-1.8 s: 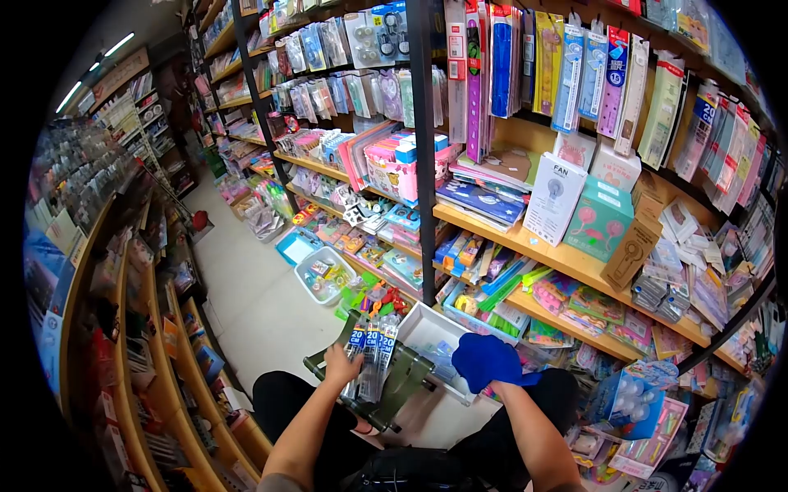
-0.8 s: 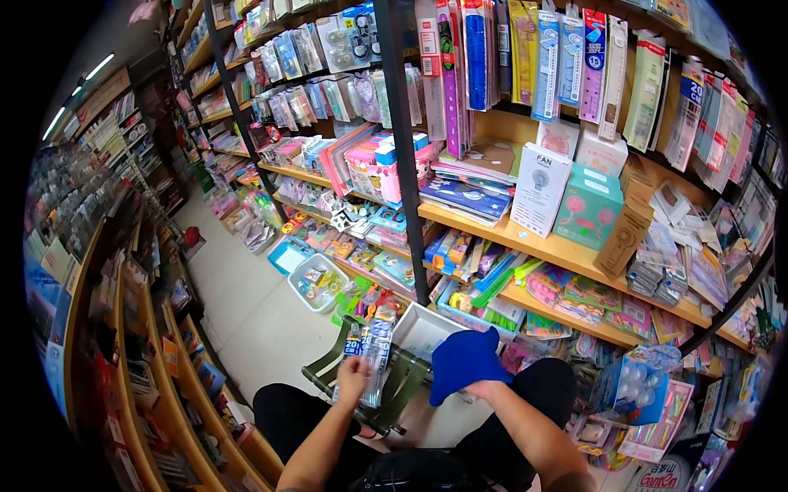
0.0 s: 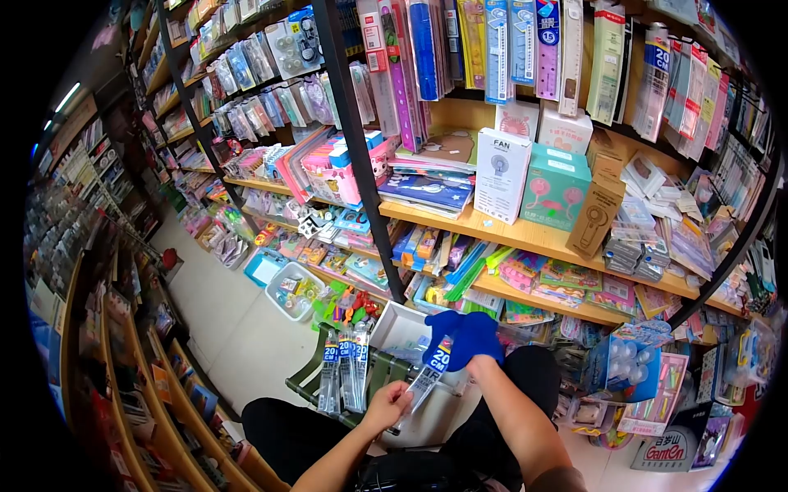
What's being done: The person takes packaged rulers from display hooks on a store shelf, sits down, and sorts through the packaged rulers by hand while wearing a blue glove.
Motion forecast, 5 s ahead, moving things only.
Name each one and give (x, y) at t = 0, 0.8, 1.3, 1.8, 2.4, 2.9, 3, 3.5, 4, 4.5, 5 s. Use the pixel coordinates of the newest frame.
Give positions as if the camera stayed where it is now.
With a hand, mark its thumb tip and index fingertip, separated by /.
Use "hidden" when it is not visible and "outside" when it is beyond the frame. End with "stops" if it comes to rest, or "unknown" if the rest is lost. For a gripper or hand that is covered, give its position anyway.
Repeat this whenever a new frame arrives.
blue cloth: (469, 337) (428, 380) (422, 380) (417, 381) (431, 377) (462, 334) (448, 347) (429, 380) (423, 392) (429, 377) (423, 374)
bunch of packaged 20 cm rulers: (425, 379) (417, 395) (373, 363) (327, 368) (406, 369) (398, 380) (396, 375) (399, 374) (374, 360) (328, 366) (338, 367)
left hand: (411, 393)/(411, 395) (397, 352)/(409, 357) (366, 345)/(377, 344) (331, 383)/(317, 382) (410, 380)/(405, 373) (406, 391)/(400, 387) (407, 385)/(401, 380) (398, 355)/(399, 357) (380, 352)/(384, 351) (338, 381)/(322, 380) (352, 375)/(345, 372)
right hand: (449, 318)/(440, 326) (409, 371)/(408, 378) unknown

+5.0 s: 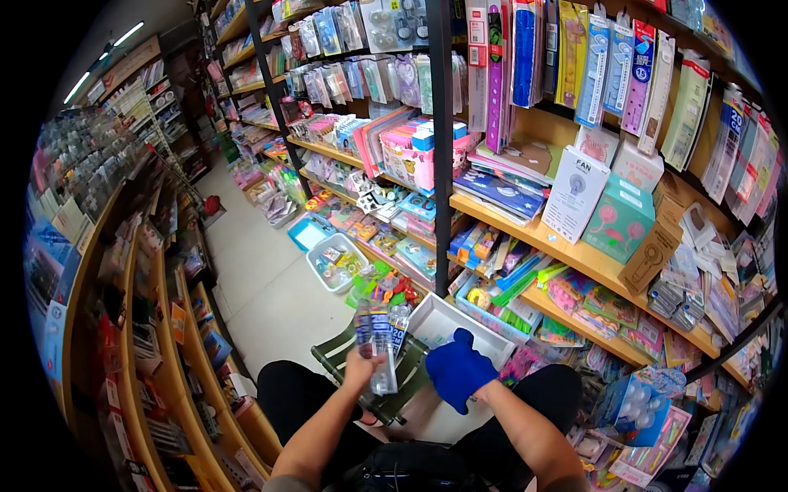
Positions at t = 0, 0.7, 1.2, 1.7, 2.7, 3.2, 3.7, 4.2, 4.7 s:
blue cloth: (459, 370) (503, 347) (474, 370) (456, 385) (460, 376) (452, 374) (484, 359) (483, 362) (460, 380)
bunch of packaged 20 cm rulers: (374, 346) (450, 373) (426, 364) (398, 340) (374, 349) (407, 360) (453, 369) (439, 364) (424, 360)
left hand: (386, 357)/(380, 352) (451, 389)/(448, 385) (443, 367)/(439, 366) (408, 324)/(408, 322) (384, 362)/(367, 361) (421, 371)/(405, 367) (457, 390)/(451, 379) (444, 384)/(437, 376) (431, 345)/(429, 348)
right hand: (444, 381)/(448, 367) (485, 335)/(485, 324) (453, 365)/(456, 348) (440, 381)/(445, 363) (442, 378)/(450, 358) (444, 374)/(449, 355) (469, 344)/(463, 347) (456, 354)/(464, 350) (440, 374)/(443, 374)

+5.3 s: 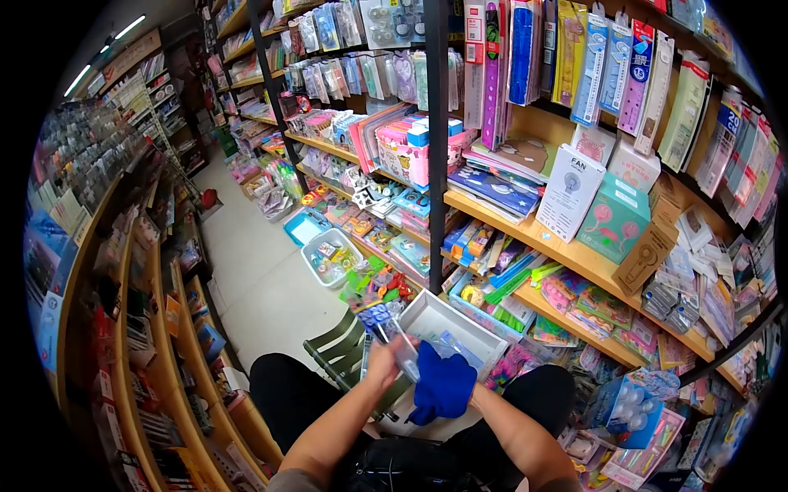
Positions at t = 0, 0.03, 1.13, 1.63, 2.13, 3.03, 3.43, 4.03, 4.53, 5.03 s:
blue cloth: (443, 384) (443, 385) (457, 369) (487, 345) (448, 388) (443, 386) (444, 373) (467, 362) (465, 363) (446, 383)
bunch of packaged 20 cm rulers: (394, 343) (388, 341) (430, 359) (420, 361) (420, 367) (351, 334) (361, 350) (435, 366) (423, 357) (416, 360)
left hand: (401, 337)/(405, 333) (393, 335)/(396, 331) (436, 375)/(431, 369) (426, 377)/(420, 372) (434, 353)/(431, 351) (371, 338)/(367, 341) (369, 361)/(360, 359) (440, 380)/(435, 375) (431, 369)/(425, 365) (424, 348)/(425, 347)
right hand: (428, 378)/(431, 374) (429, 378)/(432, 374) (447, 361)/(452, 353) (459, 338)/(463, 330) (431, 369)/(431, 364) (426, 384)/(429, 374) (431, 372)/(436, 362) (455, 348)/(462, 344) (446, 362)/(447, 352) (426, 373)/(429, 378)

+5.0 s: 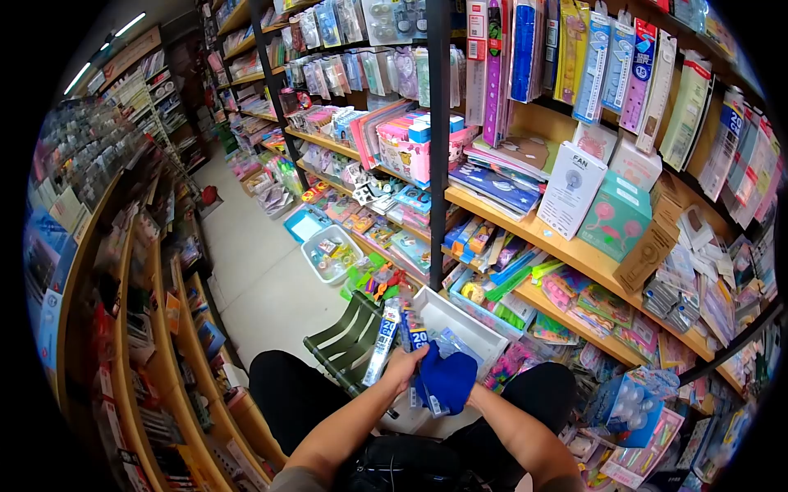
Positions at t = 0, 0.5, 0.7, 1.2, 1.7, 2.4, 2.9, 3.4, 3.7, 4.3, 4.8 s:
blue cloth: (447, 380) (439, 387) (441, 378) (451, 367) (473, 357) (462, 365) (444, 386) (442, 390) (446, 376) (450, 367) (470, 357)
bunch of packaged 20 cm rulers: (416, 357) (357, 332) (374, 345) (361, 342) (441, 363) (417, 356) (390, 343) (378, 341) (378, 342) (369, 343) (432, 368)
left hand: (425, 344)/(426, 344) (374, 337)/(363, 338) (384, 358)/(365, 351) (365, 354)/(362, 352) (445, 378)/(442, 376) (431, 356)/(425, 358) (400, 334)/(400, 330) (386, 330)/(387, 334) (391, 357)/(369, 350) (379, 350)/(377, 348) (445, 376)/(446, 372)
right hand: (426, 370)/(429, 375) (426, 376)/(429, 377) (428, 372)/(432, 373) (434, 363)/(437, 359) (463, 339)/(467, 336) (443, 345)/(437, 354) (422, 373)/(430, 380) (422, 370)/(430, 380) (428, 363)/(435, 373) (443, 341)/(438, 347) (459, 343)/(463, 338)

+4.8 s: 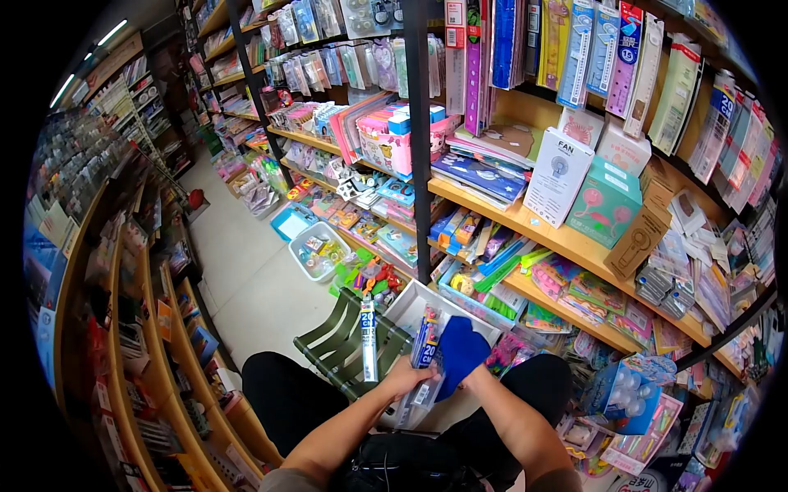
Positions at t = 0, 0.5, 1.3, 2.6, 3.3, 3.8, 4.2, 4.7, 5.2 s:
blue cloth: (461, 351) (465, 348) (433, 375) (441, 358) (491, 325) (453, 361) (447, 363) (416, 393) (367, 389)
bunch of packaged 20 cm rulers: (422, 364) (417, 353) (375, 331) (375, 344) (427, 363) (426, 348) (410, 347) (342, 318) (298, 338)
packaged 20 cm ruler: (368, 339) (368, 339) hidden (381, 339) (435, 365) (434, 345) (426, 364) (349, 323) hidden
left hand: (435, 372)/(436, 367) (425, 364)/(423, 360) (384, 323)/(381, 319) (385, 358)/(380, 354) (425, 385)/(425, 373) (433, 359)/(430, 358) (419, 338)/(417, 333) (346, 312)/(341, 307) (302, 327)/(300, 323)
right hand: (449, 337)/(453, 332) (442, 336)/(449, 329) (413, 371)/(416, 366) (428, 356)/(433, 339) (476, 303)/(462, 305) (437, 340)/(436, 338) (426, 354)/(428, 353) (404, 394)/(408, 392) (378, 376)/(384, 368)

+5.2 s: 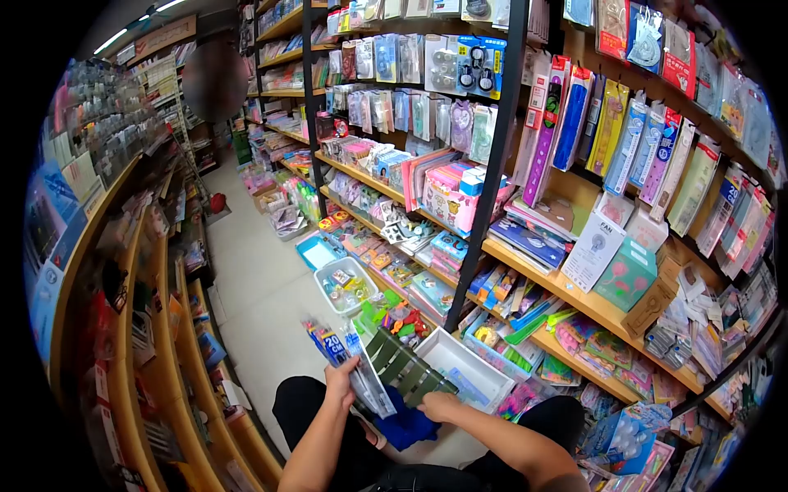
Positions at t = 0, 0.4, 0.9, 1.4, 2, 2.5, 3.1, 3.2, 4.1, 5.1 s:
bunch of packaged 20 cm rulers: (352, 368) (392, 372) (387, 357) (387, 354) (385, 356) (387, 355) (475, 370) (518, 354) (554, 412) (554, 388)
packaged 20 cm ruler: hidden (401, 384) (668, 293) (755, 232) (754, 226) (745, 222) (726, 212) (726, 212) (726, 212) hidden
packaged 20 cm ruler: hidden hidden hidden hidden hidden hidden (480, 374) (525, 359) (758, 237) (730, 214)
left hand: (358, 358)/(356, 354) (394, 363)/(391, 357) (404, 371)/(404, 370) (407, 375)/(404, 375) (403, 373)/(401, 374) (397, 367)/(403, 371) (477, 355)/(485, 352) (521, 348)/(526, 346) (562, 393)/(565, 398) (563, 378)/(563, 378)
right hand: (418, 411)/(422, 404) (419, 401)/(415, 398) (663, 334)/(668, 319) (747, 273)/(758, 260) (750, 263)/(759, 251) (741, 255)/(749, 245) (680, 282)/(691, 271) (627, 329)/(634, 316) (755, 259)/(756, 264) (686, 280)/(690, 277)

